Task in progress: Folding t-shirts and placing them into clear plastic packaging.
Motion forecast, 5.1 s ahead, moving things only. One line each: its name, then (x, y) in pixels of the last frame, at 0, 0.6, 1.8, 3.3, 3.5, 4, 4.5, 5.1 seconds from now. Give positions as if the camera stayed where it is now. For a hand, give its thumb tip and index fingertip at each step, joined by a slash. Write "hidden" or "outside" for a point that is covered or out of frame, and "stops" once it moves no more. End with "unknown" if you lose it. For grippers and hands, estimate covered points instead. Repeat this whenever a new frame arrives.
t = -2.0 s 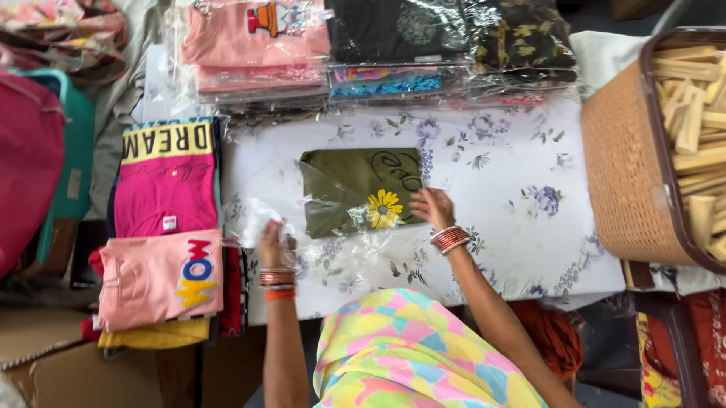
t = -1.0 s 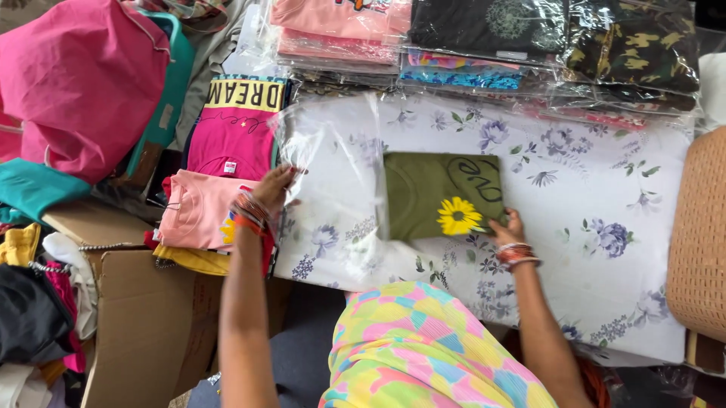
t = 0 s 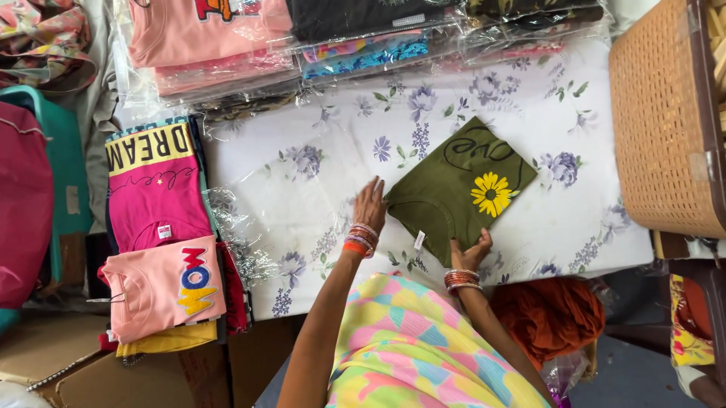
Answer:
olive green t-shirt with yellow flower: (461, 190) (467, 190) (488, 189) (504, 193) (504, 192) (502, 192) (485, 188) (496, 189)
clear plastic bag: (284, 204) (284, 204) (304, 205) (321, 185) (316, 186) (314, 185) (277, 194) (336, 168)
left hand: (386, 203)/(382, 180) (410, 204)/(405, 195) (378, 223)/(369, 192) (361, 235)/(317, 222) (373, 236)/(335, 219) (342, 231)/(343, 223) (348, 166)/(345, 129) (387, 224)/(371, 191)
right hand: (453, 238)/(486, 228) (464, 224)/(478, 220) (485, 213)/(489, 205) (503, 225)/(504, 214) (503, 225)/(504, 215) (501, 227)/(504, 216) (485, 224)/(491, 211) (500, 226)/(501, 216)

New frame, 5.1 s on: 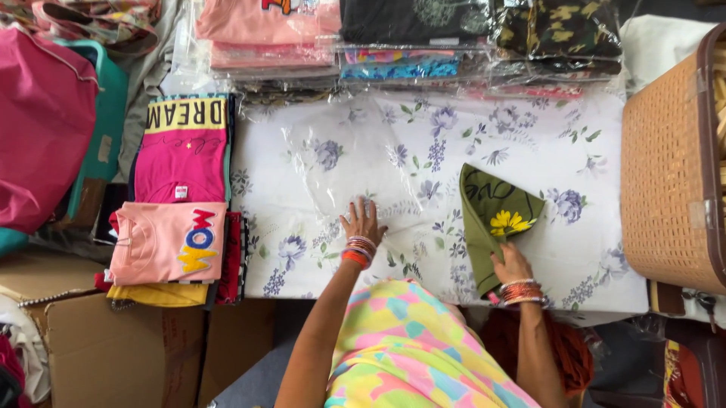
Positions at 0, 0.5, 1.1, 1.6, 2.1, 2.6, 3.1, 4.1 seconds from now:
olive green t-shirt with yellow flower: (496, 221) (493, 206) (415, 209) (438, 208) (431, 209) (433, 220) (403, 209) (397, 234)
clear plastic bag: (349, 164) (340, 180) (321, 192) (325, 190) (329, 174) (334, 183) (325, 184) (336, 195)
left hand: (385, 231)/(377, 196) (370, 224)/(371, 216) (379, 215)/(374, 209) (378, 195)/(384, 182) (388, 183)/(395, 162) (383, 203)/(387, 195) (365, 197)/(369, 188) (382, 216)/(386, 203)
right hand: (492, 255)/(495, 248) (540, 216)/(523, 199) (474, 234)/(451, 224) (512, 234)/(480, 218) (494, 247)/(463, 230) (491, 229)/(463, 219) (472, 221)/(444, 215) (442, 239)/(421, 237)

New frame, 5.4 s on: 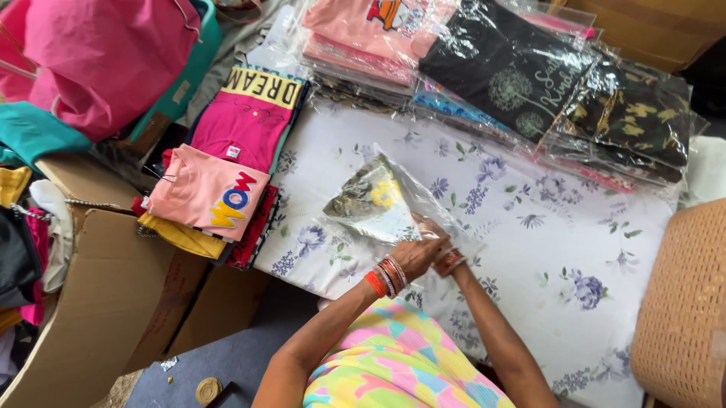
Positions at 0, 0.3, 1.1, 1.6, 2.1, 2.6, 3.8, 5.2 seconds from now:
olive green t-shirt with yellow flower: (380, 204) (407, 228) (418, 228) (417, 232) (417, 232) (422, 233) (384, 202) (497, 92)
clear plastic bag: (391, 204) (407, 228) (418, 228) (417, 232) (417, 232) (422, 235) (380, 208) (498, 91)
left hand: (439, 252)/(447, 233) (455, 282)/(470, 269) (452, 292)/(477, 282) (428, 268)/(432, 252) (391, 270)/(393, 245) (386, 272)/(383, 248) (329, 232)/(309, 211) (431, 46)/(430, 46)
right hand: (426, 254)/(416, 246) (437, 268)/(438, 235) (395, 274)/(397, 240) (440, 264)/(447, 236) (426, 240)/(447, 241) (498, 278)/(500, 264) (427, 246)/(430, 238) (519, 147)/(521, 145)

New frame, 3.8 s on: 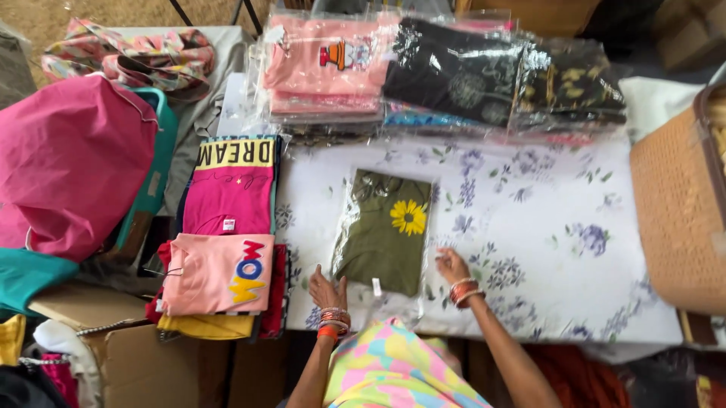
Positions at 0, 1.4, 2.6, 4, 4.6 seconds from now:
olive green t-shirt with yellow flower: (386, 231) (455, 103) (465, 51) (464, 56) (459, 56)
clear plastic bag: (383, 238) (455, 103) (464, 52) (459, 56) (455, 57)
left hand: (344, 278)/(318, 265) (387, 82)/(385, 82) (458, 106)/(480, 77) (474, 108)/(474, 69) (437, 74)/(424, 52)
right hand: (438, 258)/(437, 250) (490, 143)/(491, 140) (518, 95)/(533, 91) (481, 49)/(485, 33) (483, 66)/(488, 44)

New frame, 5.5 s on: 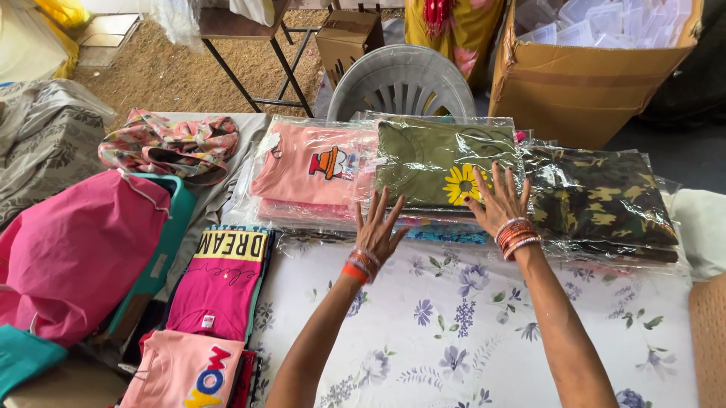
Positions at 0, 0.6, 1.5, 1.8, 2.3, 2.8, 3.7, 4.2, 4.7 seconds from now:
left hand: (409, 227)/(401, 195) (360, 271)/(355, 242) (359, 205)/(345, 184) (347, 209)/(340, 184) (339, 188)/(340, 195) (336, 182)/(339, 180) (362, 267)/(355, 238) (336, 396)/(337, 363) outside/(292, 401)
right hand: (465, 197)/(476, 165) (366, 225)/(356, 184) (373, 192)/(373, 174) (377, 201)/(369, 182) (397, 182)/(397, 171) (383, 205)/(373, 187) (386, 215)/(392, 183) (384, 356)/(376, 329) outside

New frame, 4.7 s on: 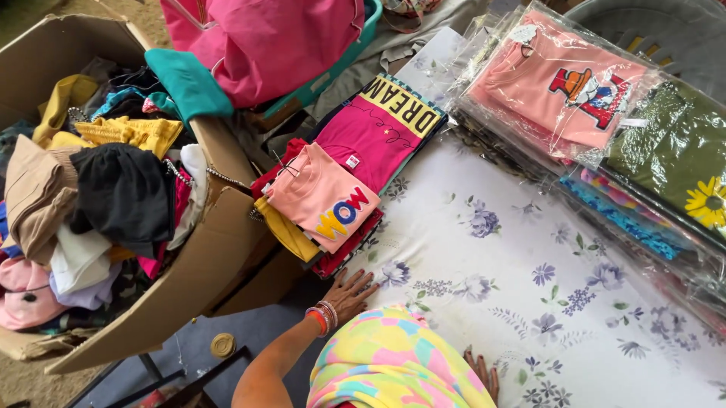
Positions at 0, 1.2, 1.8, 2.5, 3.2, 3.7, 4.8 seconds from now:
magenta DREAM t-shirt: (378, 134) (361, 141) (361, 121) (506, 287) (491, 314) (489, 315) (519, 381)
left hand: (367, 307)/(378, 285) (404, 248)/(406, 228) (408, 242)/(411, 223) (413, 243)/(413, 228) (445, 290)/(432, 278) (432, 288)/(433, 285) (401, 376)/(387, 367)
right hand: (463, 394)/(459, 377) (397, 120)/(403, 106) (396, 114)/(393, 111) (512, 265)/(501, 248) (514, 344)/(540, 343) (457, 345)/(493, 354) outside

